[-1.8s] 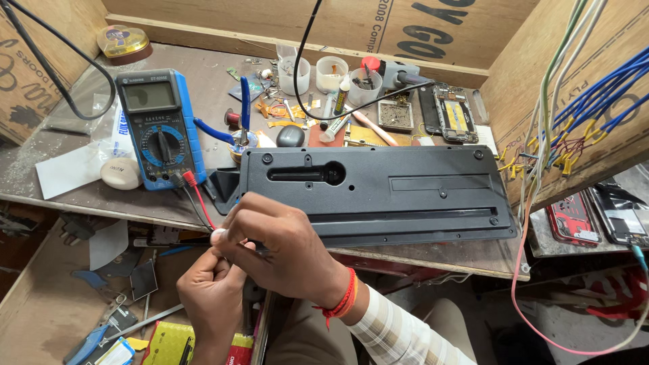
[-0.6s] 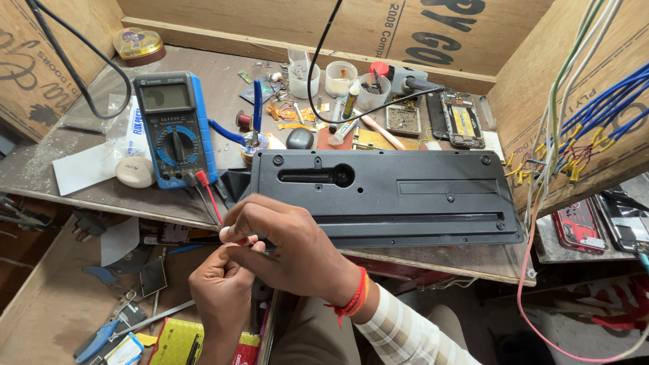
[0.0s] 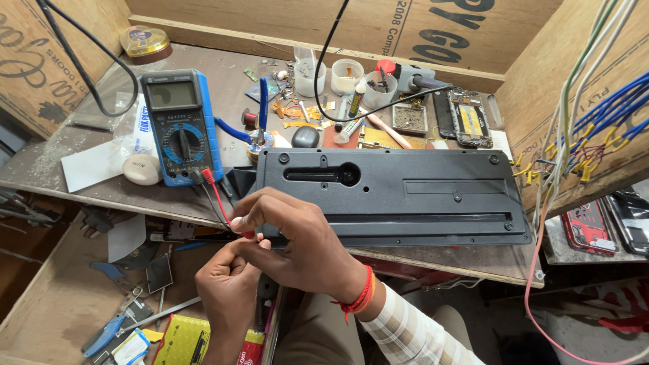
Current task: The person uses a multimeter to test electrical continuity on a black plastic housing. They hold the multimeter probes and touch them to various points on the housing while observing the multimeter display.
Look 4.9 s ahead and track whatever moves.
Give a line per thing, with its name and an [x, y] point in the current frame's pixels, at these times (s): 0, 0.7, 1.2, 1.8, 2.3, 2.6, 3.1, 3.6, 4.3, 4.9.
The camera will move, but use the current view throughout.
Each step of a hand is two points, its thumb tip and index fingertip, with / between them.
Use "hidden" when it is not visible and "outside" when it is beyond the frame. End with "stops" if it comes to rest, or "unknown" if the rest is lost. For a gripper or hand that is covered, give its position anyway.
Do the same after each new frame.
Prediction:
small red screwdriver with white cap: [245, 231] [244, 231] [248, 231] [262, 234] [265, 228] [270, 222] stops
left hand: [264, 245]/[259, 240] [264, 246]/[260, 241] [265, 249]/[260, 239] [278, 247]/[256, 224] [282, 246]/[271, 228] stops
right hand: [243, 248]/[249, 230] [244, 247]/[249, 232] [241, 243]/[253, 228] [270, 240]/[267, 232] [265, 241]/[278, 228] [262, 230]/[284, 222] [272, 228]/[275, 214] [269, 229]/[278, 220] [268, 229]/[277, 216] [268, 226]/[276, 214]

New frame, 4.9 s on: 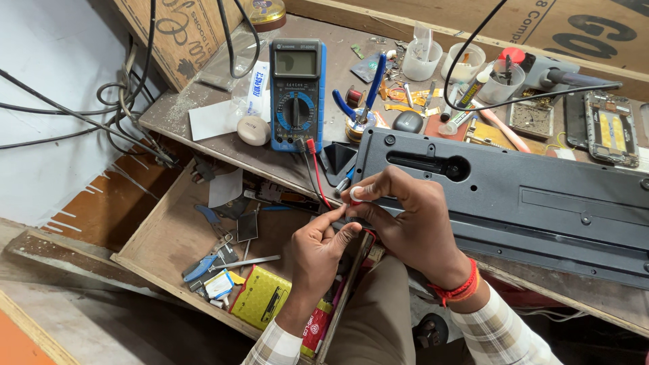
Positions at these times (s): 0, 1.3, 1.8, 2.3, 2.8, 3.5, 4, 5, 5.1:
small red screwdriver with white cap: [356, 200] [350, 242] [321, 237] hidden hidden [351, 260] [384, 246] [425, 137] [411, 143]
left hand: [359, 226]/[343, 204] [309, 238]/[320, 232] [310, 258]/[323, 240] [316, 279]/[328, 276] [300, 299]/[312, 288] [323, 287]/[329, 293] [344, 265]/[344, 255] [363, 196]/[361, 193] [362, 196]/[362, 193]
right hand: [353, 205]/[364, 194] [340, 250]/[329, 235] [325, 250]/[317, 236] [319, 272]/[324, 284] unknown

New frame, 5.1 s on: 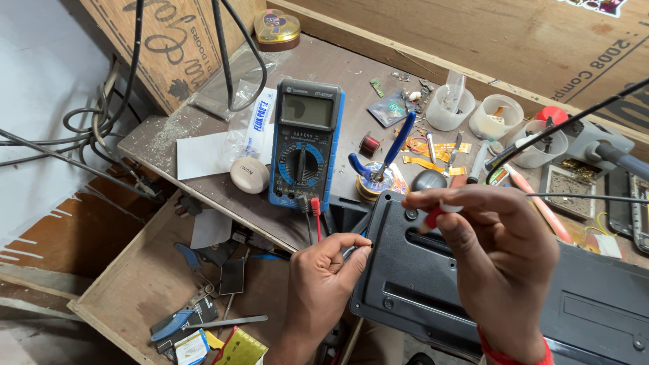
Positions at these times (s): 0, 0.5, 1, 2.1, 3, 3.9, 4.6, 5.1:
small red screwdriver with white cap: [434, 218] [407, 230] [404, 234] [397, 230] [388, 221] [396, 221] [391, 224] [389, 226]
left hand: [366, 251]/[366, 246] [368, 255]/[366, 252] [371, 254]/[367, 251] [363, 248]/[362, 244] [349, 243]/[348, 237] [358, 249]/[357, 236] stops
right hand: [443, 217]/[451, 193] [422, 233]/[433, 214] [419, 235]/[428, 218] [409, 225]/[419, 210] [395, 213]/[407, 202] [408, 218]/[421, 205] [398, 223]/[408, 210] [397, 224]/[408, 209]

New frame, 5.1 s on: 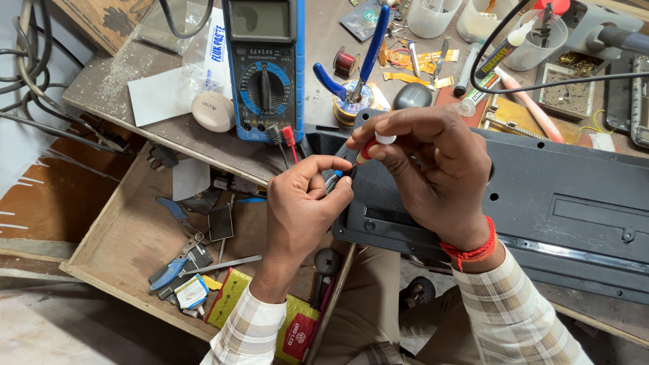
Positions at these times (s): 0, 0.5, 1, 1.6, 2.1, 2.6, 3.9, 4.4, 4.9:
right hand: [380, 145]/[391, 126] [379, 147]/[389, 125] [375, 148]/[389, 127] [368, 159]/[400, 137] [363, 155]/[398, 144] [373, 148]/[390, 137] [363, 158]/[384, 133] [362, 156]/[389, 147] [363, 159]/[387, 149]

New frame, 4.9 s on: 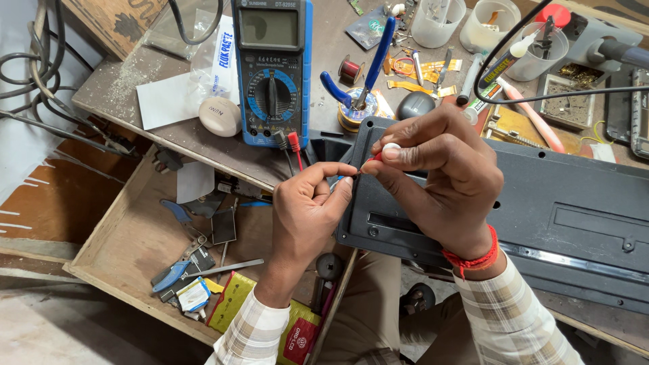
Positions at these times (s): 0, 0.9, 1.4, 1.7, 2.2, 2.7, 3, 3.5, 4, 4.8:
small red screwdriver with white cap: [378, 156] [380, 157] [383, 157] [370, 159] [367, 167] [384, 161] [365, 168] [368, 160] [375, 157] [378, 156]
right hand: [366, 166]/[391, 156] [366, 163]/[388, 151] [367, 161]/[395, 150] [373, 163]/[381, 148] [364, 174]/[373, 157] [366, 165]/[395, 156] [370, 176]/[376, 164] [367, 163]/[369, 147] [373, 160]/[388, 147] [375, 157]/[394, 145]

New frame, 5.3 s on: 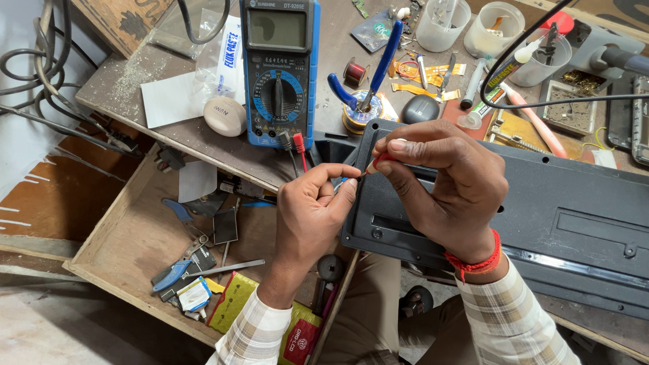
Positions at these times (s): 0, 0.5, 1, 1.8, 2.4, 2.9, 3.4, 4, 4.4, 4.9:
small red screwdriver with white cap: [382, 158] [383, 160] [384, 159] [381, 161] [375, 161] [366, 170] stops
right hand: [380, 161]/[397, 147] [380, 161]/[399, 148] [380, 161]/[399, 149] [373, 165]/[393, 150] [379, 165]/[386, 147] [373, 177]/[369, 164] [369, 180]/[365, 166] [367, 177]/[364, 165] [374, 170]/[369, 163] [376, 171]/[373, 162]

